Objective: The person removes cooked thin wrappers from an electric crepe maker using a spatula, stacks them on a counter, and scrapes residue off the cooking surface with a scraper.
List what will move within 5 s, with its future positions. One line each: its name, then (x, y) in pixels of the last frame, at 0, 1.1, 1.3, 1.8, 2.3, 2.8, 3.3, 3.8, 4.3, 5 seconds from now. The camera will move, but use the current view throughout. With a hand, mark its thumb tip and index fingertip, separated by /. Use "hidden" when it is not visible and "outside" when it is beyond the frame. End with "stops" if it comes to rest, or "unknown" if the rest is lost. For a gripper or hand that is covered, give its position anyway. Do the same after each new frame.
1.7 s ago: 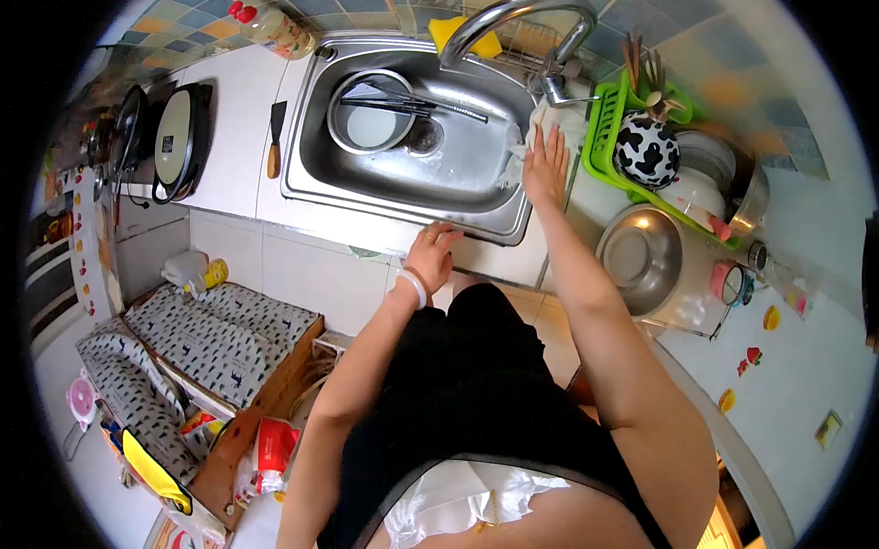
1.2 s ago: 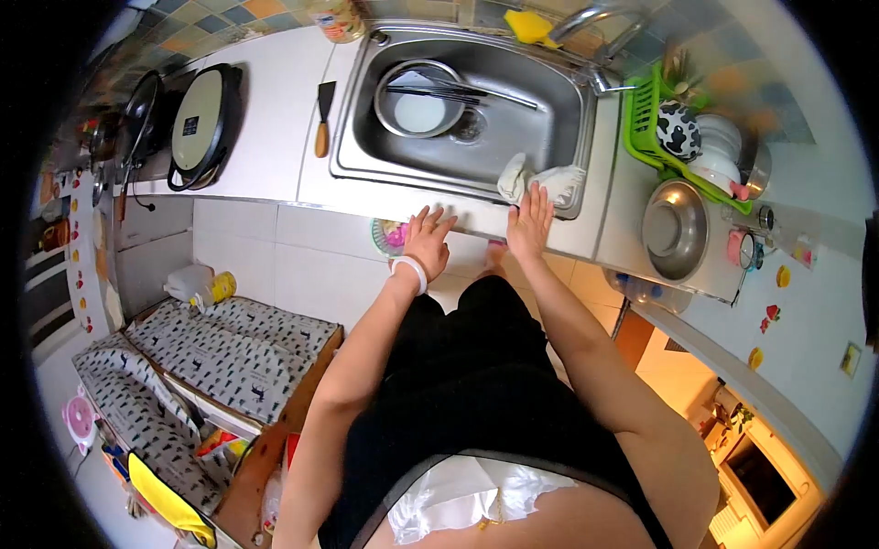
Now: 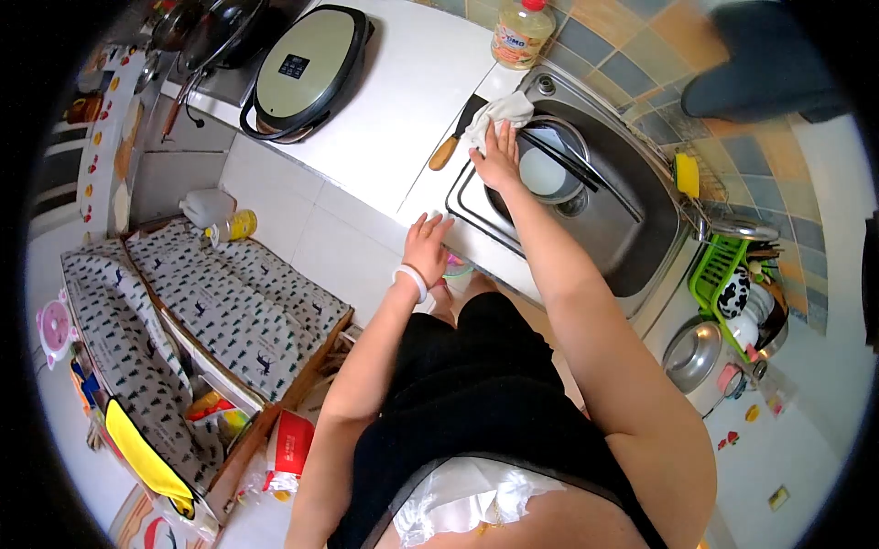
white cleaning cloth: (500, 117) (462, 235) (464, 265) (443, 314) (428, 272) (421, 244) (415, 238) (345, 214) (323, 213) (360, 193)
left hand: (436, 251)/(450, 221) (437, 300)/(450, 285) (439, 314)/(442, 292) (434, 294)/(440, 276) (421, 288)/(424, 271) (406, 260)/(417, 234) (413, 260)/(402, 242) (302, 235)/(297, 222) (272, 237)/(271, 224) (295, 207)/(297, 195)
right hand: (471, 151)/(494, 121) (469, 285)/(463, 265) (468, 298)/(467, 287) (447, 288)/(429, 288) (434, 293)/(434, 265) (419, 278)/(418, 252) (429, 266)/(444, 252) (351, 238)/(355, 218) (319, 230)/(332, 216) (373, 122)/(381, 108)

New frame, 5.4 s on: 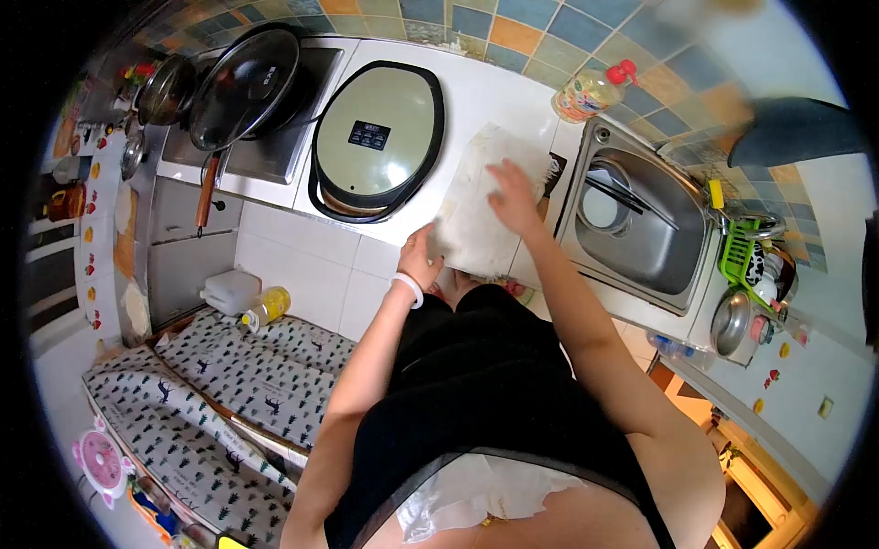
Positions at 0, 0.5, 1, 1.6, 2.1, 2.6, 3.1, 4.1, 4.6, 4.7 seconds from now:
black spatula with wooden handle: (551, 183) (550, 184) (556, 185) (350, 204) (281, 213) (305, 212) (309, 200) (334, 128) (343, 96) (341, 98)
green and black crepe maker lid: (378, 133) (378, 133) (378, 133) (378, 133) (377, 132) (385, 135) (363, 114) (383, 30) (382, 20) (387, 17)
left hand: (441, 259)/(430, 222) (452, 254)/(458, 228) (444, 249)/(448, 227) (367, 218)/(374, 212) (290, 226)/(293, 222) (307, 232)/(309, 229) (312, 221)/(314, 217) (345, 147)/(347, 146) (358, 113)/(361, 113) (357, 115)/(359, 116)
right hand: (492, 198)/(491, 170) (540, 203)/(557, 190) (548, 196)/(562, 190) (358, 234)/(369, 208) (328, 230)/(333, 211) (331, 229)/(354, 225) (290, 174)/(320, 170) outside outside outside

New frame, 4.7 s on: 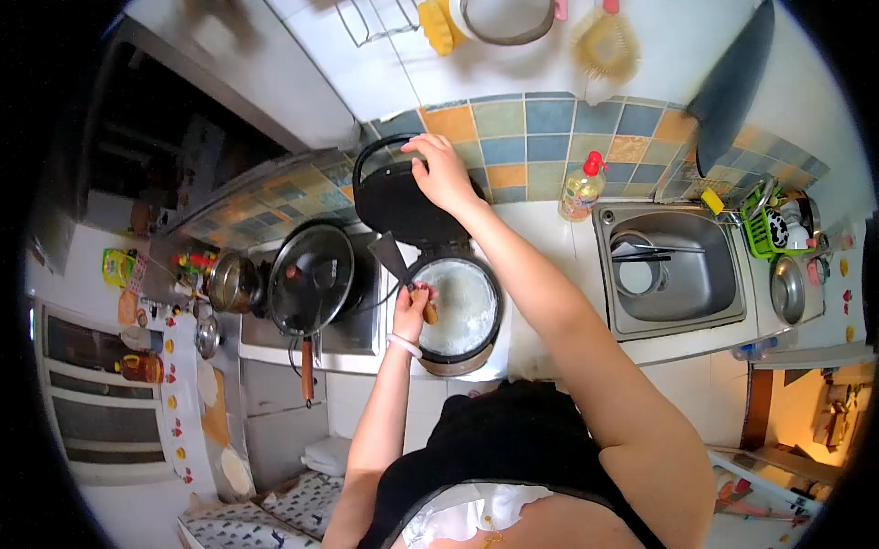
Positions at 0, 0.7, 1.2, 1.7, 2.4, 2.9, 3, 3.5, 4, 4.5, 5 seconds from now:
black spatula with wooden handle: (404, 277) (426, 342) (480, 342) (471, 359) (464, 355) (466, 363) (467, 364) (460, 367) (459, 367) (479, 343) (490, 316)
left hand: (423, 289)/(425, 289) (442, 343)/(451, 338) (461, 380)/(466, 370) (433, 383)/(433, 362) (428, 380)/(428, 363) (432, 376)/(434, 359) (434, 376)/(435, 359) (424, 371)/(410, 354) (429, 369)/(412, 352) (419, 352)/(405, 333) (416, 352)/(394, 334)
right hand: (416, 159)/(410, 150) (450, 368)/(451, 343) (494, 361)/(492, 343) (477, 367)/(483, 361) (466, 357)/(474, 352) (471, 373)/(478, 370) (470, 375)/(478, 372) (460, 378)/(470, 374) (461, 377)/(469, 372) (485, 353)/(489, 343) (498, 317)/(499, 311)

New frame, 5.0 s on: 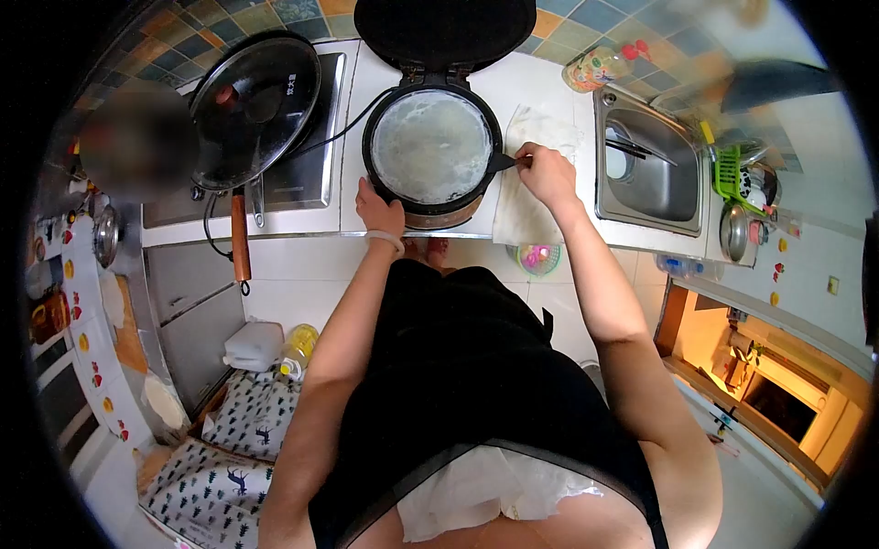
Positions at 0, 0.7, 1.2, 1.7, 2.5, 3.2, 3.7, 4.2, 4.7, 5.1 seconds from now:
black spatula with wooden handle: (512, 162) (514, 167) (515, 170) (505, 165) (506, 176) (500, 184) (498, 184) (487, 200) (475, 202) (455, 213)
left hand: (392, 200)/(362, 176) (384, 198)/(367, 188) (382, 198)/(378, 198) (382, 199)/(373, 191) (383, 200)/(376, 195) (386, 203)/(372, 192) stops
right hand: (525, 164)/(523, 158) (528, 174)/(526, 166) (529, 179)/(527, 172) (518, 168)/(517, 164) (519, 185)/(517, 178) (514, 197)/(515, 189) (511, 193)/(510, 186) (500, 214)/(501, 206) (488, 215)/(489, 205) (464, 227)/(469, 216)

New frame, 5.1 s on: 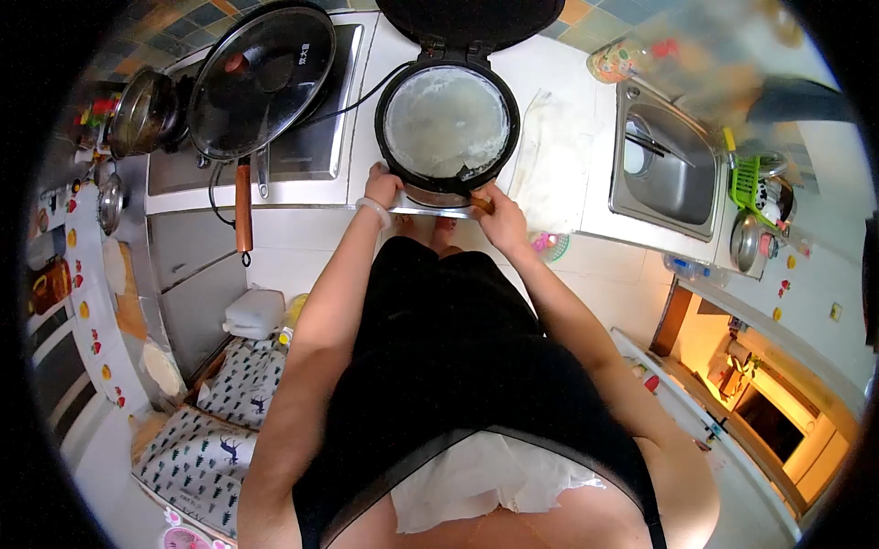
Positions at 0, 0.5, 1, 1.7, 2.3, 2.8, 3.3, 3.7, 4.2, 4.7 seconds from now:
black spatula with wooden handle: (466, 195) (418, 193) (403, 182) (438, 204) (451, 178) (476, 171) (488, 164) (463, 170) (446, 169) (430, 157)
thin round white wrapper: (446, 122) (446, 122) (446, 122) (455, 117) (458, 112) (461, 109) (462, 105) (459, 101) (455, 98) (451, 92)
left hand: (391, 186)/(381, 162) (385, 185)/(386, 171) (372, 170)/(373, 144) (416, 151)/(423, 147) (420, 144)/(420, 138) (419, 138)/(421, 131) (418, 129)/(420, 117) (414, 127)/(414, 115) (410, 118)/(408, 109) (411, 110)/(407, 104)
right hand: (474, 209)/(480, 199) (418, 204)/(429, 196) (396, 190)/(410, 183) (438, 224)/(442, 221) (447, 193)/(456, 189) (473, 179)/(476, 179) (482, 162)/(487, 161) (465, 183)/(470, 180) (446, 185)/(453, 182) (430, 169)/(436, 167)

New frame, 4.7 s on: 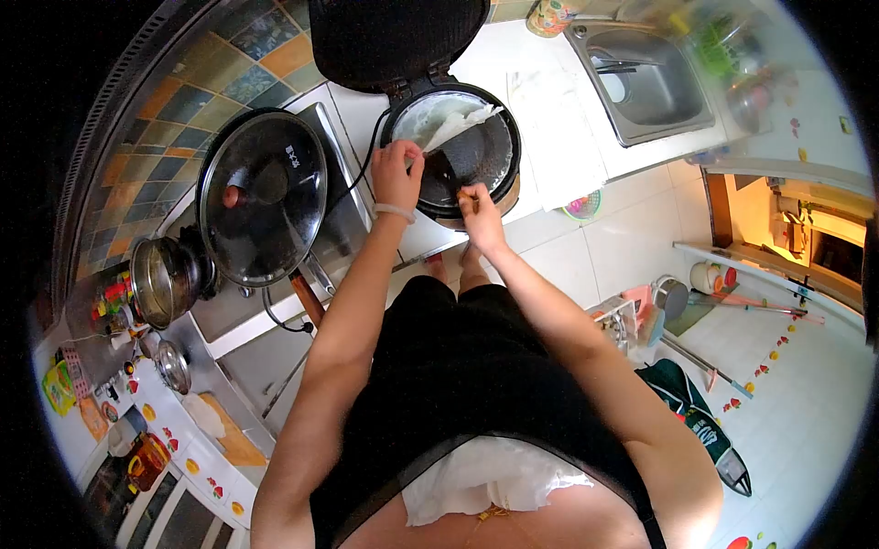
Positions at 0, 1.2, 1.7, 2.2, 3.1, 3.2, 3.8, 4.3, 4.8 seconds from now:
black spatula with wooden handle: (453, 185) (463, 153) (494, 184) (558, 156) stops
thin round white wrapper: (442, 122) (452, 121) (461, 123) (465, 101) (479, 138) (474, 164) (454, 206) (473, 186) (482, 187)
left hand: (419, 156)/(414, 152) (426, 137)/(421, 132) (422, 117)/(416, 112) (435, 94)/(432, 84) (408, 138)/(406, 124) (391, 167)/(390, 153) (432, 167)/(419, 161) (434, 134)/(421, 133) (451, 214)/(421, 202)
right hand: (463, 197)/(466, 192) (462, 155)/(466, 151) (501, 198)/(504, 193) (564, 169)/(563, 168) (533, 135)/(516, 135) (540, 135)/(530, 132) (482, 248)/(480, 187) (487, 175)/(495, 157) (504, 175)/(507, 161)

